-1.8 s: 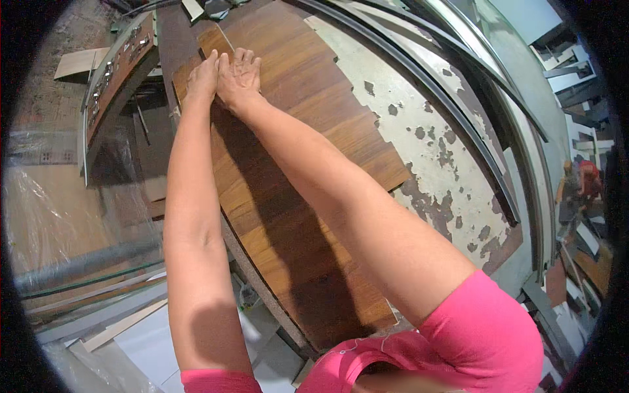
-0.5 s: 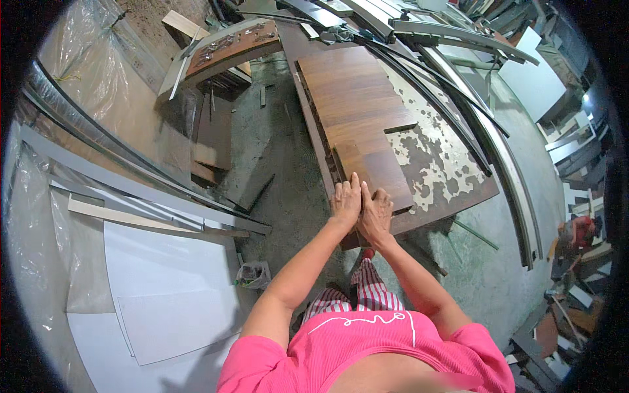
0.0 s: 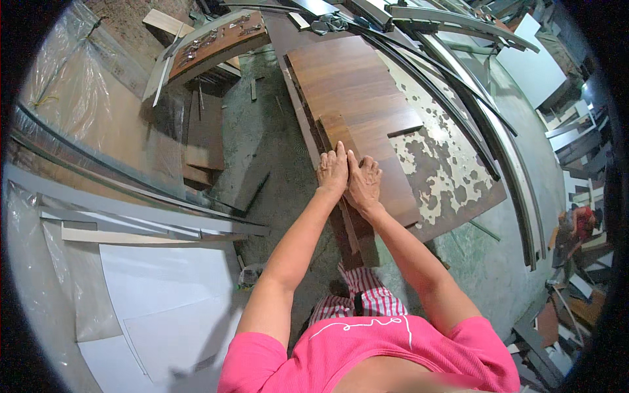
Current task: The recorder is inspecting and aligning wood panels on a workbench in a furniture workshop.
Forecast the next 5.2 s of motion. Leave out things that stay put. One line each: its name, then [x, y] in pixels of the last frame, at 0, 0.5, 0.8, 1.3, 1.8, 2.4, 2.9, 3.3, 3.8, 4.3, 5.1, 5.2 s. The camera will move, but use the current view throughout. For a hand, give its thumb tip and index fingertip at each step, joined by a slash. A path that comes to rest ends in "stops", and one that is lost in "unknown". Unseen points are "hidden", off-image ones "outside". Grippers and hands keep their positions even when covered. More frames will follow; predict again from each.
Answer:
narrow brown wooden plank: [349, 182] [321, 106] [310, 83] [322, 108] [361, 205] [350, 205] [328, 133] [311, 81] [329, 108] [358, 212] [364, 197] [362, 188]
left hand: [343, 157]/[336, 143] [316, 91]/[311, 84] [305, 66]/[300, 69] [316, 83]/[311, 88] [358, 193]/[351, 175] [348, 197]/[341, 179] [320, 115]/[315, 105] [304, 68]/[300, 68] [318, 90]/[313, 84] [356, 202]/[352, 185] [361, 182]/[356, 164] [360, 171]/[353, 153]
right hand: [347, 176]/[354, 152] [322, 99]/[325, 85] [308, 75]/[312, 66] [319, 100]/[324, 84] [363, 212]/[367, 186] [353, 214]/[357, 189] [327, 127]/[327, 108] [309, 73]/[311, 66] [323, 101]/[326, 85] [358, 223]/[367, 196] [362, 199]/[369, 175] [362, 185]/[368, 162]

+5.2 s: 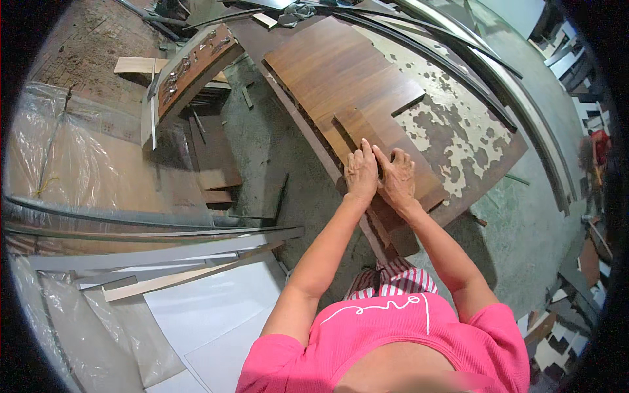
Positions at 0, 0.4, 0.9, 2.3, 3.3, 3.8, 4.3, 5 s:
narrow brown wooden plank: [379, 175] [372, 162] [347, 131] [373, 174] [343, 100] [314, 60] [348, 108] [396, 150]
left hand: [373, 157]/[362, 141] [363, 141]/[350, 125] [341, 112]/[329, 97] [371, 152]/[356, 135] [336, 83]/[323, 74] [307, 47]/[299, 45] [343, 93]/[330, 84] [386, 128]/[370, 114]
right hand: [379, 173]/[379, 147] [369, 160]/[371, 132] [349, 131]/[349, 105] [376, 175]/[381, 147] [343, 97]/[342, 79] [312, 54]/[312, 45] [352, 107]/[351, 89] [396, 146]/[396, 123]

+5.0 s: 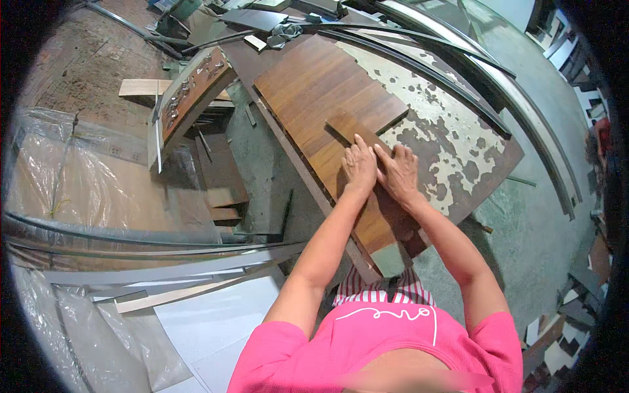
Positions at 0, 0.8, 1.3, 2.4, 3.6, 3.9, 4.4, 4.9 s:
narrow brown wooden plank: [381, 171] [316, 64] [331, 102] [376, 134] [344, 91] [372, 147] [396, 205] [337, 116]
left hand: [371, 149]/[355, 136] [306, 54]/[300, 56] [328, 86]/[318, 83] [361, 113]/[347, 104] [335, 78]/[321, 76] [363, 130]/[348, 119] [391, 199]/[378, 180] [330, 102]/[320, 92]
right hand: [380, 168]/[378, 145] [312, 65]/[310, 54] [340, 100]/[335, 84] [378, 125]/[369, 110] [345, 94]/[339, 76] [374, 150]/[369, 126] [401, 221]/[401, 194] [336, 119]/[332, 98]

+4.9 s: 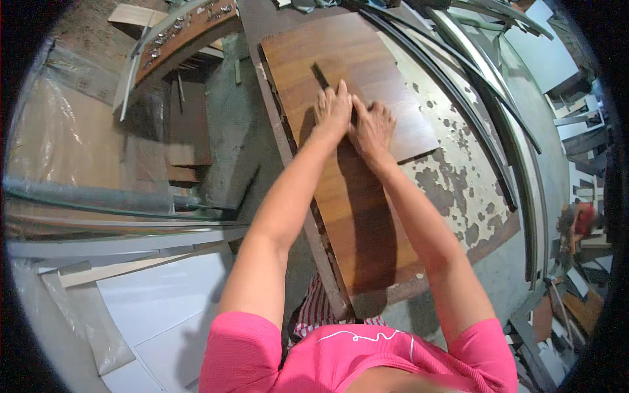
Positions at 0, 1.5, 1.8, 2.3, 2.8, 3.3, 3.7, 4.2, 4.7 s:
narrow brown wooden plank: [355, 120] [378, 279] [354, 251] [324, 114] [315, 49] [338, 140] [366, 253] [346, 252] [303, 150]
left hand: [352, 99]/[343, 82] [376, 266]/[374, 247] [354, 239]/[349, 218] [320, 94]/[314, 80] [311, 42]/[307, 36] [330, 117]/[325, 101] [360, 241]/[355, 221] [341, 241]/[338, 219] [303, 127]/[296, 110]
right hand: [353, 123]/[359, 98] [376, 291]/[390, 273] [355, 267]/[367, 246] [321, 116]/[327, 91] [309, 53]/[316, 37] [335, 139]/[340, 112] [365, 266]/[375, 245] [346, 266]/[355, 243] [301, 150]/[307, 121]

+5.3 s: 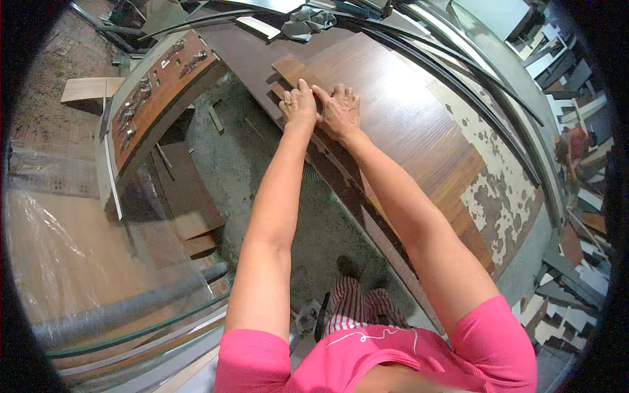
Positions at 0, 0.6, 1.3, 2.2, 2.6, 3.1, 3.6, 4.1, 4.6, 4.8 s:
narrow brown wooden plank: [320, 106] [390, 200] [445, 285] [349, 111] [329, 77] [390, 180] [453, 265] [431, 200] [373, 109] [359, 84]
left hand: [309, 94]/[299, 85] [380, 180]/[370, 163] [440, 277]/[440, 260] [344, 102]/[331, 86] [324, 70]/[311, 63] [384, 167]/[371, 149] [451, 262]/[450, 240] [426, 195]/[415, 172] [371, 104]/[356, 87] [358, 83]/[345, 67]
right hand: [315, 114]/[316, 89] [390, 207]/[396, 178] [448, 294]/[460, 275] [349, 109]/[351, 90] [324, 75]/[326, 60] [384, 181]/[391, 157] [455, 273]/[466, 253] [435, 203]/[439, 180] [376, 110]/[377, 89] [364, 86]/[364, 70]

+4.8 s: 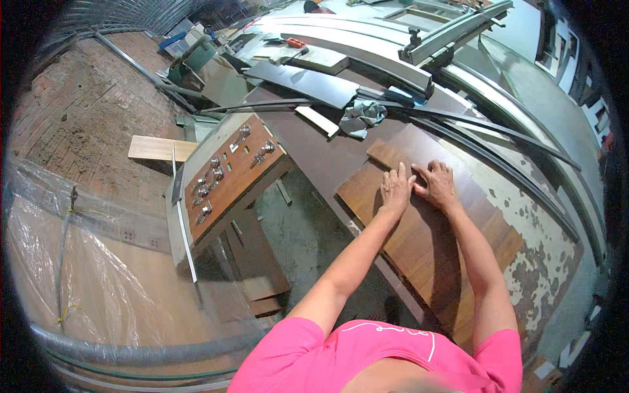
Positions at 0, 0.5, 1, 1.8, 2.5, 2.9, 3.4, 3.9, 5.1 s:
narrow brown wooden plank: [416, 181] [413, 180] [473, 263] [469, 227] [415, 151] [429, 190] [487, 253] [478, 217] [438, 163]
left hand: [415, 179]/[402, 163] [409, 176]/[399, 168] [468, 259]/[461, 241] [466, 224]/[455, 208] [409, 150]/[399, 139] [426, 186]/[416, 173] [480, 249]/[471, 232] [473, 214]/[462, 197] [438, 163]/[426, 149]
right hand: [419, 184]/[419, 168] [409, 183]/[418, 164] [470, 266]/[479, 243] [471, 230]/[474, 208] [412, 155]/[416, 138] [430, 194]/[435, 175] [486, 260]/[492, 240] [480, 219]/[481, 200] [439, 168]/[442, 151]

